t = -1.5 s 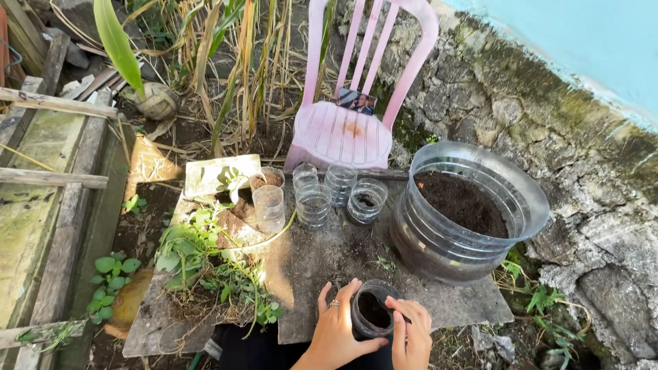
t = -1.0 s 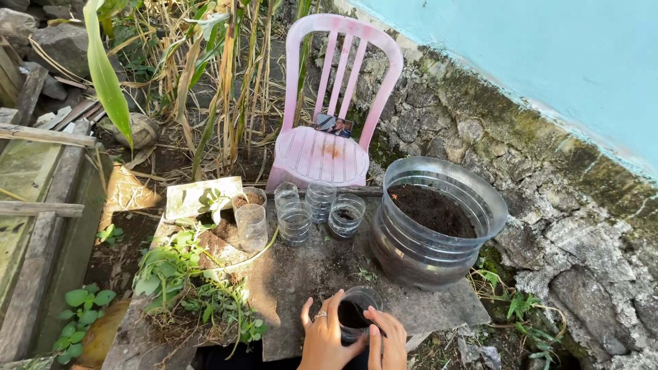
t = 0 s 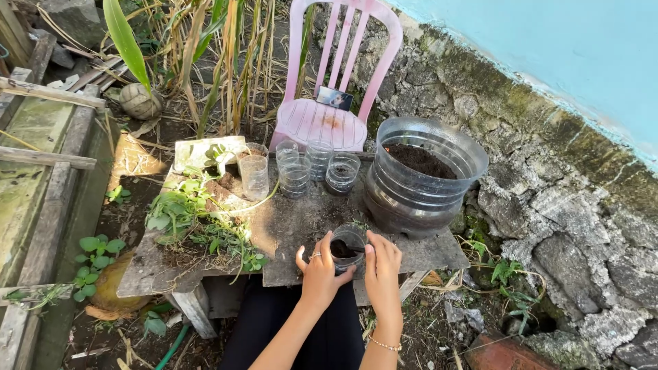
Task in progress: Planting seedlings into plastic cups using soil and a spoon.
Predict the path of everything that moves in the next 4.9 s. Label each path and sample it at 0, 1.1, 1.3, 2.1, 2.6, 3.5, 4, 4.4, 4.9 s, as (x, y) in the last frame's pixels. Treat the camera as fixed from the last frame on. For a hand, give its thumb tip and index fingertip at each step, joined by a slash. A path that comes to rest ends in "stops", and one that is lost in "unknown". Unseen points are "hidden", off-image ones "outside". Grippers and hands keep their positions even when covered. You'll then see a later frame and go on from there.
clear plastic cup with soil: (345, 249) (350, 249) (352, 249) (351, 253) (352, 255) (347, 252) (349, 253) (347, 251) (327, 209)
metal spoon with black handle: (356, 248) (365, 261) (364, 263) (368, 249) (366, 250) (366, 240) (377, 247) (355, 259) (352, 214)
left hand: (354, 269)/(328, 233) (358, 271)/(336, 235) (358, 272)/(335, 235) (358, 276)/(333, 238) (355, 277)/(332, 240) (356, 279)/(329, 237) (355, 277)/(331, 240) (355, 279)/(330, 240) (336, 232)/(307, 197)
right hand: (366, 248)/(366, 235) (386, 266)/(381, 263) (380, 264)/(375, 261) (378, 264)/(375, 258) (380, 265)/(378, 258) (369, 239)/(369, 235) (389, 248)/(385, 248) (367, 258)/(365, 256) (366, 208)/(362, 211)

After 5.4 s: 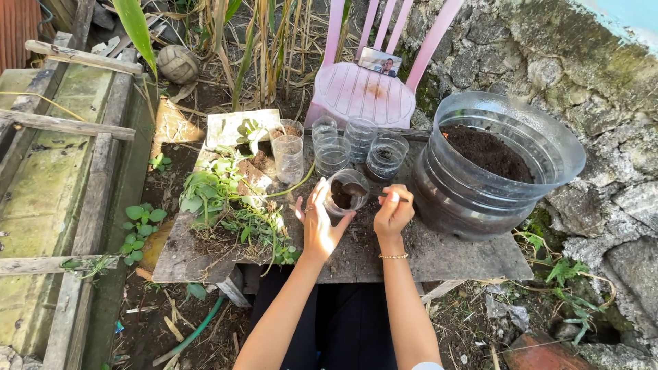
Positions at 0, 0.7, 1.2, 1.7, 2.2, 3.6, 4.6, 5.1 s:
metal spoon with black handle: (374, 195) (370, 200) (367, 203) (365, 201) (367, 197) (364, 201) (353, 211) (353, 209)
right hand: (393, 190)/(389, 190) (387, 202)/(383, 198) (383, 201)/(378, 200) (373, 201)/(371, 200) (376, 198)/(374, 197) (374, 204)/(372, 205) (365, 210)/(361, 211) (365, 206)/(362, 206)

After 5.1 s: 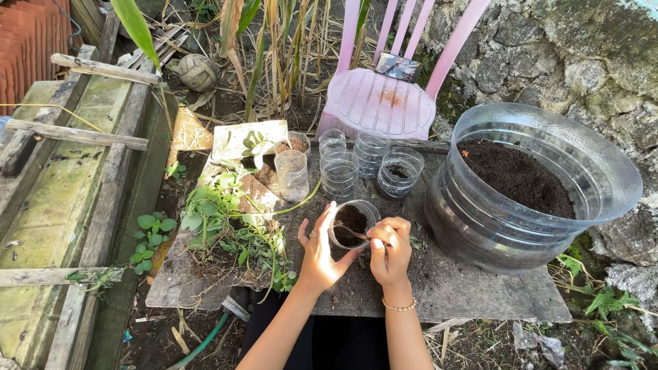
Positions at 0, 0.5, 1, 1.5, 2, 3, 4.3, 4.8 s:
metal spoon with black handle: (361, 236) (362, 229) (369, 228) (369, 228) (371, 226) (372, 228) stops
right hand: (374, 235)/(371, 233) (371, 233)/(369, 231) (374, 231)/(374, 229) (373, 230)/(373, 227) (377, 230)/(376, 228) (381, 231)/(381, 229) (388, 227)/(385, 230) (388, 230)/(385, 230)

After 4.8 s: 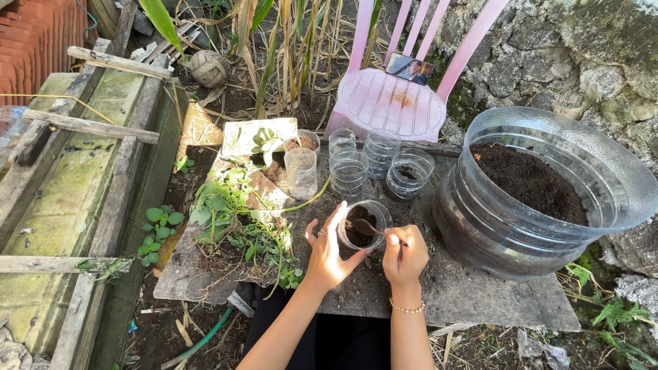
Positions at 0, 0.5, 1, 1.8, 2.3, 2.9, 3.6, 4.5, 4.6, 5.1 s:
clear plastic cup with soil: (364, 226) (366, 224) (424, 238) (442, 235) (445, 232) (445, 236) (446, 232) stops
metal spoon with black handle: (378, 232) (465, 232) (539, 194) (532, 196) (545, 213) (518, 233) (541, 210) (567, 199) (553, 205) (523, 211)
left hand: (368, 252)/(338, 206) (372, 252)/(344, 204) (430, 270)/(400, 212) (448, 269)/(419, 208) (451, 269)/(422, 207) (450, 275)/(421, 210) (451, 271)/(419, 206) stops
right hand: (396, 232)/(393, 231) (506, 247)/(495, 244) (571, 175)/(572, 189) (559, 185)/(544, 194) (616, 209)/(590, 215) (542, 252)/(536, 233) (544, 194)/(528, 210) (628, 195)/(592, 197) (625, 201)/(590, 203) (559, 229)/(540, 224)

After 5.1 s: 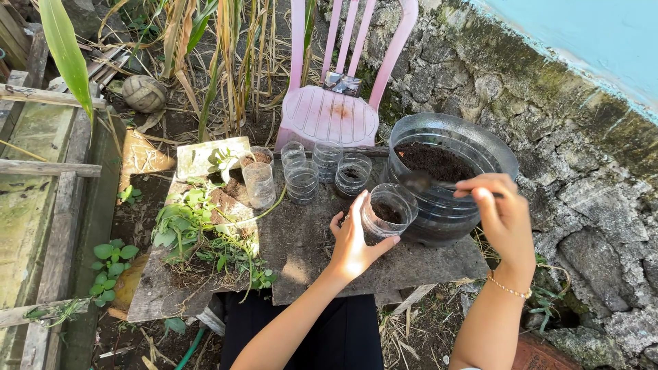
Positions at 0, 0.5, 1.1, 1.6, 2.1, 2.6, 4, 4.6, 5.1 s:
clear plastic cup with soil: (389, 212) (383, 208) (377, 207) (379, 210) (383, 212) (384, 216) (379, 221) stops
metal spoon with black handle: (444, 185) (441, 178) (448, 187) (458, 179) (470, 170) (456, 186) (407, 226) (400, 227) (468, 177)
left hand: (398, 243)/(364, 193) (393, 239)/(358, 191) (388, 237)/(351, 191) (389, 240)/(353, 192) (392, 244)/(358, 194) (393, 245)/(359, 196) (388, 249)/(354, 201) (390, 253)/(357, 203) (390, 252)/(358, 205)
right hand: (469, 194)/(457, 193) (451, 176)/(446, 175) (459, 179)/(452, 182) (476, 168)/(466, 173) (497, 160)/(485, 165) (497, 178)/(485, 181) (421, 230)/(413, 225) (418, 238)/(409, 232) (489, 187)/(482, 180)

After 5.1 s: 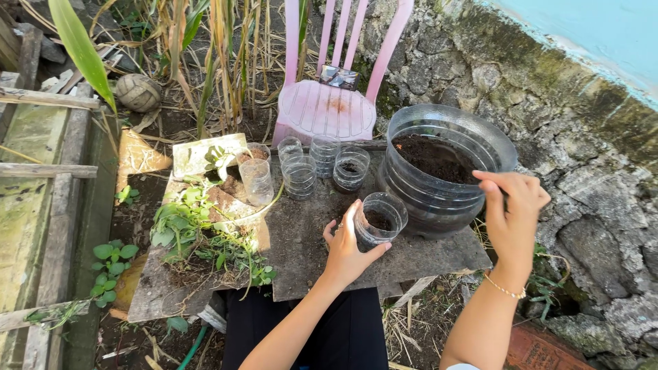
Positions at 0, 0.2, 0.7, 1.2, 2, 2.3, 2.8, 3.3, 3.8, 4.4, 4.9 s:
clear plastic cup with soil: (379, 220) (385, 224) (382, 221) (385, 220) (386, 220) (385, 220) (376, 235) (369, 241) (359, 237) stops
metal spoon with black handle: (467, 172) (458, 166) (442, 177) (450, 174) (464, 166) (458, 173) (417, 236) (400, 248) (397, 246) (386, 246) (380, 246)
left hand: (390, 248)/(357, 201) (394, 252)/(362, 205) (392, 248)/(358, 202) (396, 249)/(362, 201) (396, 249)/(364, 202) (396, 250)/(364, 202) (386, 265)/(355, 217) (376, 267)/(348, 226) (362, 260)/(338, 221) stops
right hand: (488, 181)/(481, 174) (471, 162)/(465, 161) (443, 173)/(436, 178) (462, 161)/(452, 167) (496, 154)/(477, 161) (510, 164)/(490, 166) (449, 236)/(433, 240) (418, 254)/(410, 252) (419, 251)/(408, 249) (405, 246)/(398, 245) (385, 252)/(385, 245)

